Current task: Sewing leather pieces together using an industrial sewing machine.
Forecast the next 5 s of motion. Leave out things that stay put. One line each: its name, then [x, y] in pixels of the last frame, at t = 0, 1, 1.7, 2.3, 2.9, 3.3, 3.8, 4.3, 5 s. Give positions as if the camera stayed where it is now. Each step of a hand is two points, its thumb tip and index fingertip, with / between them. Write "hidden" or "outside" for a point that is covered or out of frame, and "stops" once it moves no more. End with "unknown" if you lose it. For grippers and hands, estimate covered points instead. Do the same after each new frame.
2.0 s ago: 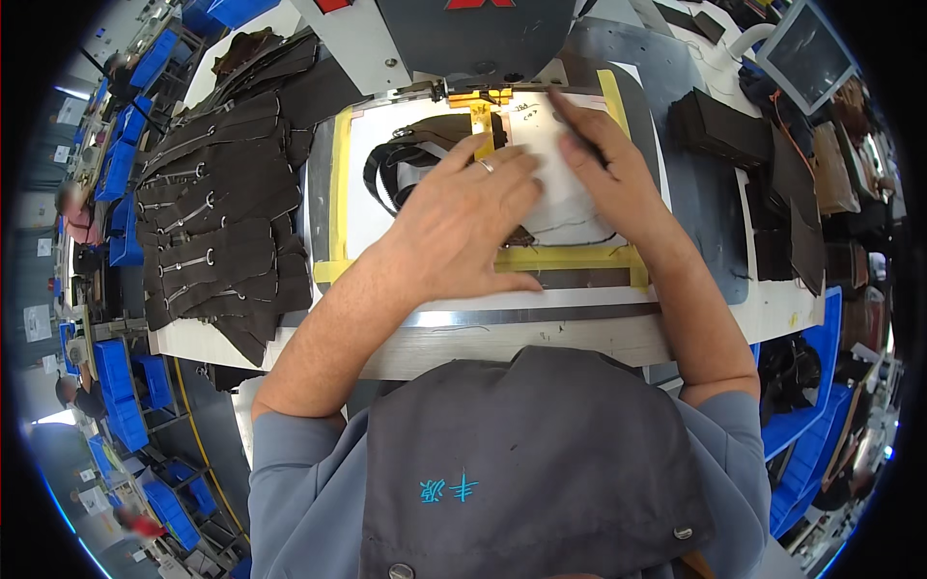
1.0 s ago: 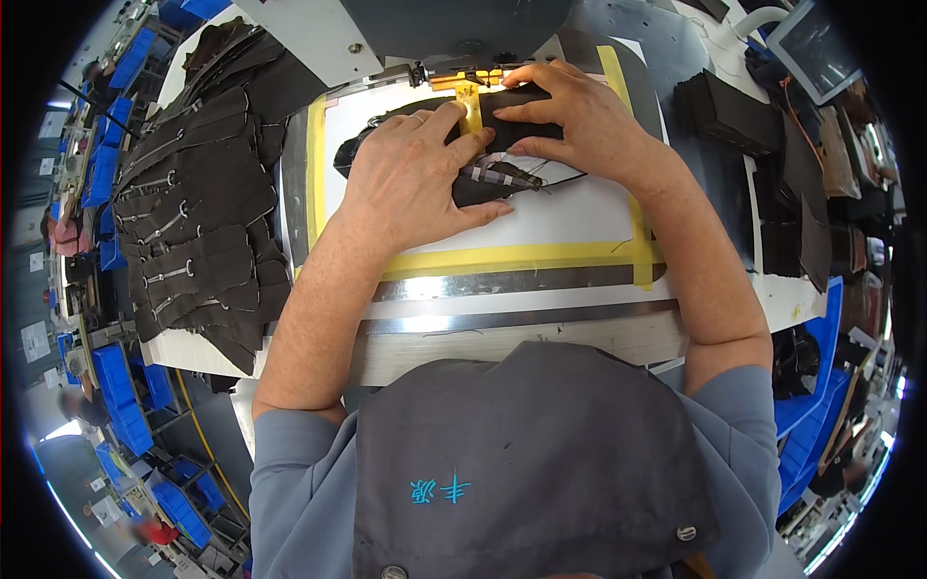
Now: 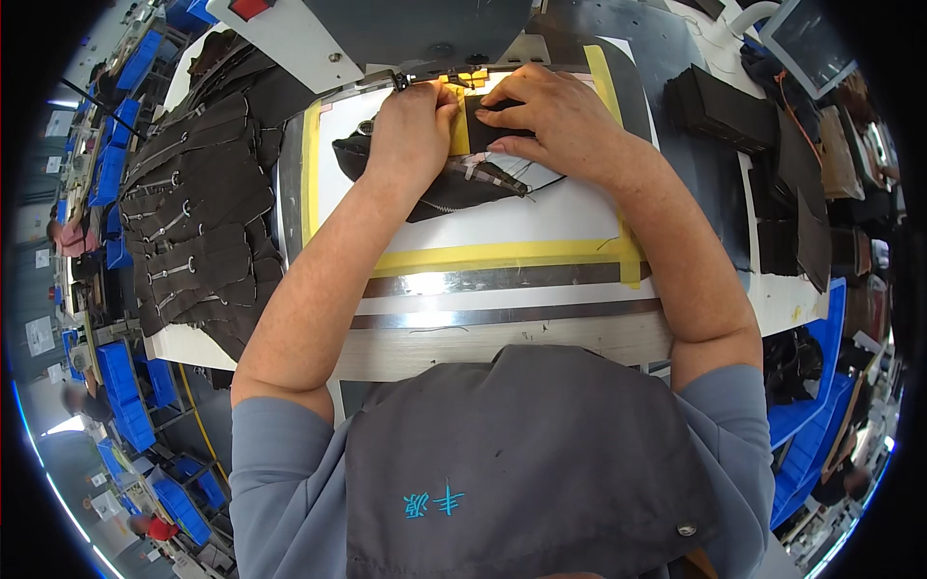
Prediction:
dark zipper gusset loop with plaid lining: [456, 166] [477, 158] [471, 147] [470, 119] [461, 112] [450, 138] [466, 206] [834, 335] [777, 389]
left hand: [450, 101]/[441, 104] [482, 166]/[465, 130] [480, 186]/[460, 130] [485, 173]/[456, 108] [447, 141]/[421, 117] [372, 124]/[346, 95] [377, 202]/[399, 155] [465, 251]/[454, 158] [339, 180]/[340, 146]
right hand: [498, 153]/[487, 119] [505, 150]/[494, 116] [504, 140]/[496, 111] [498, 104]/[490, 79] [497, 100]/[490, 70] [506, 139]/[488, 94] [536, 193]/[499, 145] unknown

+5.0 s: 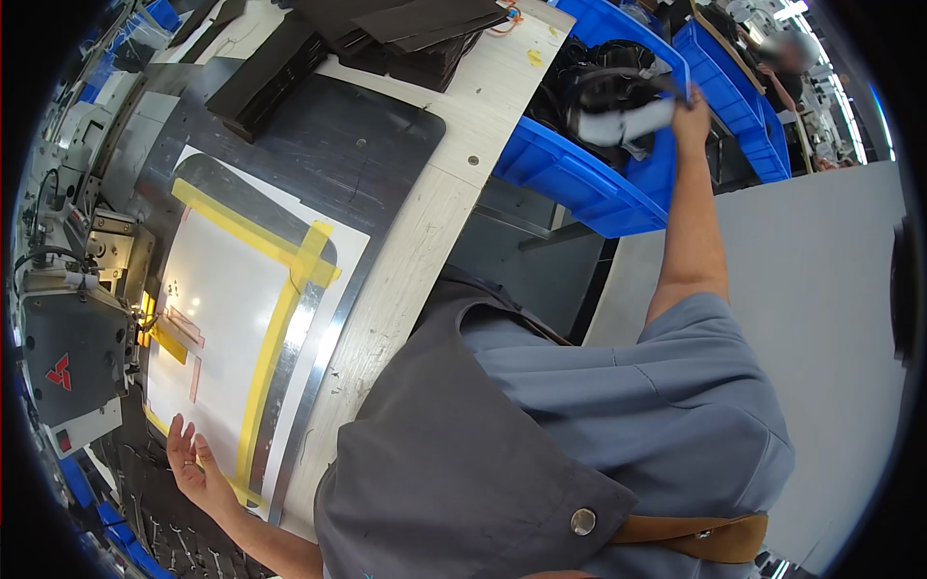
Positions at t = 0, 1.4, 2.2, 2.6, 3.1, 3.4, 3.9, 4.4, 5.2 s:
long dark zipper strip with plaid lining: hidden [180, 567] [167, 492] [159, 480] [155, 477] [156, 479] [151, 495] stops
left hand: [194, 438]/[177, 421] [190, 533]/[183, 533] [206, 385]/[191, 379] [191, 350]/[176, 339] [197, 351]/[178, 338] [207, 356]/[178, 341] [200, 357]/[183, 341] stops
right hand: [678, 99]/[687, 78] [247, 343]/[233, 361] [192, 273]/[176, 267] [209, 329]/[192, 323] [206, 331]/[192, 319] [205, 329]/[194, 318] [204, 324]/[190, 316] [202, 327]/[184, 324] [209, 324]/[191, 318]

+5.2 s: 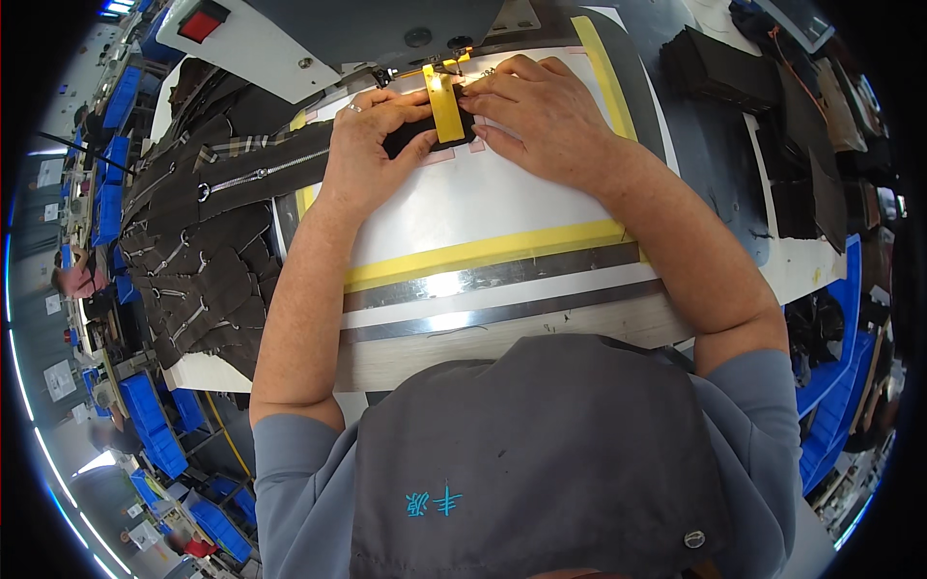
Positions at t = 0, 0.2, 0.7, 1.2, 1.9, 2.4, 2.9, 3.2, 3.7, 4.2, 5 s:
long dark zipper strip with plaid lining: [214, 187] [213, 185] [214, 187] [214, 187] [211, 189] [212, 191] [209, 198] [211, 206] [215, 200] [217, 200] [210, 211]
dark rectangular leather piece with pale backing: hidden hidden hidden hidden hidden hidden hidden hidden [736, 67] [702, 59] [512, 142]
left hand: [428, 137]/[430, 108] [418, 137]/[425, 110] [413, 140]/[414, 115] [411, 140]/[414, 115] [437, 97]/[428, 92] [422, 134]/[419, 110] [414, 128]/[410, 115] [412, 129]/[409, 115] [475, 75]/[446, 84] [403, 105]/[393, 97] [469, 129]/[477, 147]
right hand: [486, 133]/[474, 107] [486, 130]/[475, 105] [492, 129]/[482, 109] [491, 129]/[483, 111] [496, 125]/[490, 114] [498, 123]/[488, 112] [496, 126]/[475, 106] [489, 121]/[469, 93] [509, 92]/[507, 85] [685, 48]/[712, 51] [530, 163]/[496, 138]

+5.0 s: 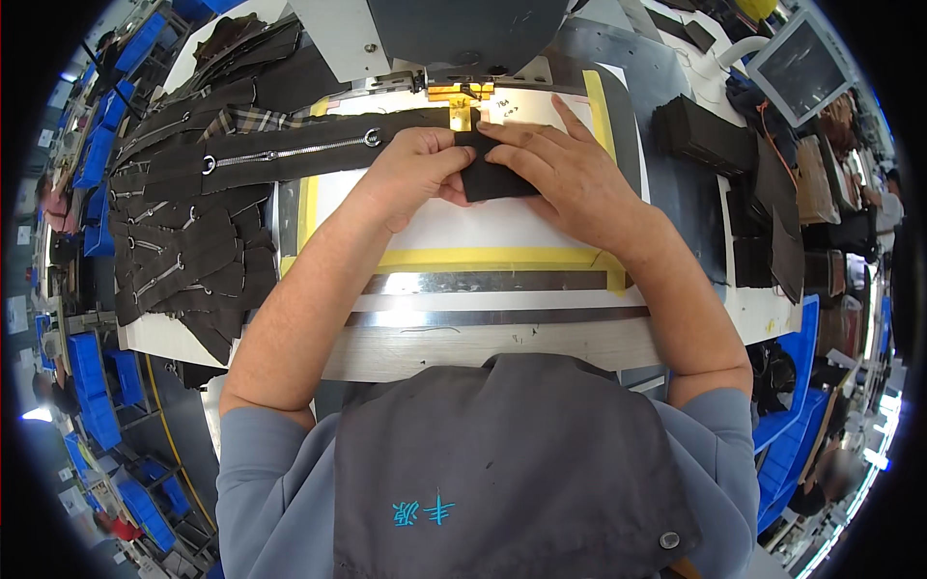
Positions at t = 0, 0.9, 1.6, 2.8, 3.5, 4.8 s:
long dark zipper strip with plaid lining: [220, 164] [227, 160] [226, 159] [226, 157] [230, 143] [224, 166]
dark rectangular leather piece with pale backing: [514, 165] [509, 132] [510, 134] [513, 130] [509, 98] [514, 126]
left hand: [475, 148]/[478, 166] [453, 181]/[470, 141] [450, 187]/[467, 147] [463, 187]/[479, 144] [461, 168]/[457, 131] [430, 150]/[390, 107]
right hand: [522, 189]/[498, 160] [524, 137]/[492, 129] [523, 136]/[491, 126] [524, 129]/[490, 120] [523, 92]/[486, 89] [549, 143]/[516, 117]

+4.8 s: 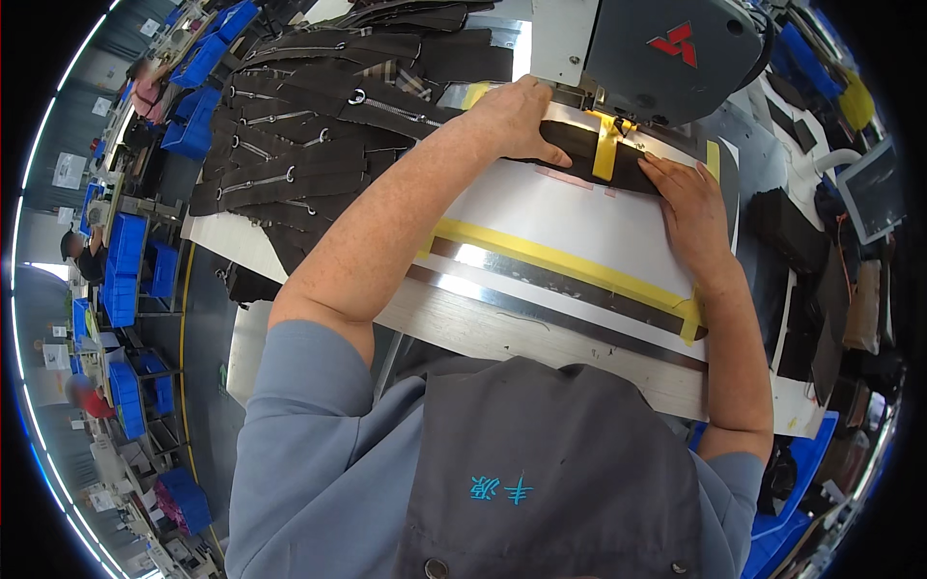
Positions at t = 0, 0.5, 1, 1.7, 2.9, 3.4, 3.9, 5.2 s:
long dark zipper strip with plaid lining: [369, 104] [388, 110] [392, 118] [384, 95] [394, 88] [395, 87] [395, 86] [363, 141]
dark rectangular leather piece with pale backing: [645, 169] [395, 257] [309, 91] [305, 118] [313, 120] [316, 117] [317, 115] hidden
left hand: [563, 164]/[537, 113] outside [298, 79]/[268, 84] [562, 137]/[543, 134] [562, 167]/[576, 149] [561, 163]/[573, 149] [555, 155]/[564, 149] [449, 105]/[452, 75]
right hand: [665, 194]/[645, 162] [595, 269]/[599, 213] [531, 248]/[523, 233] [617, 196]/[613, 176] [620, 184]/[615, 167] [628, 182]/[619, 166] [626, 183]/[618, 166] [637, 195]/[627, 183]

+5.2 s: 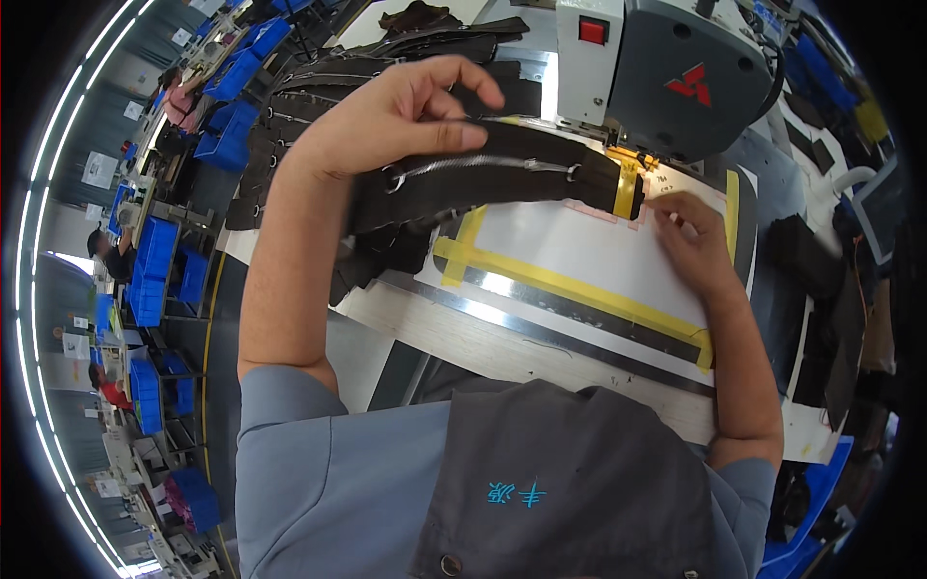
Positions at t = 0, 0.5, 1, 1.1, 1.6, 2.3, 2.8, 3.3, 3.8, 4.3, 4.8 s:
long dark zipper strip with plaid lining: [398, 177] [554, 123] [562, 197] [560, 226] [570, 194] [535, 179] [530, 181] [527, 179] stops
dark rectangular leather piece with pale backing: hidden [566, 253] [677, 217] [655, 217] [737, 231] [655, 201] stops
left hand: [478, 145]/[480, 114] [513, 110]/[484, 69] [456, 192]/[432, 141] [533, 256]/[548, 176] [564, 262]/[579, 261] [636, 270]/[617, 229] [629, 188]/[615, 166] [613, 180]/[605, 176] [609, 200]/[619, 189] [602, 204]/[614, 180] [603, 209]/[619, 186]
right hand: [656, 226]/[646, 215] [616, 340]/[484, 304] [644, 217]/[620, 178] [636, 218]/[614, 174] [742, 226]/[731, 195] [643, 221]/[645, 183] [640, 225]/[639, 194] [639, 228]/[638, 196] [640, 224]/[636, 192] [639, 226]/[634, 201] [639, 227]/[634, 202]

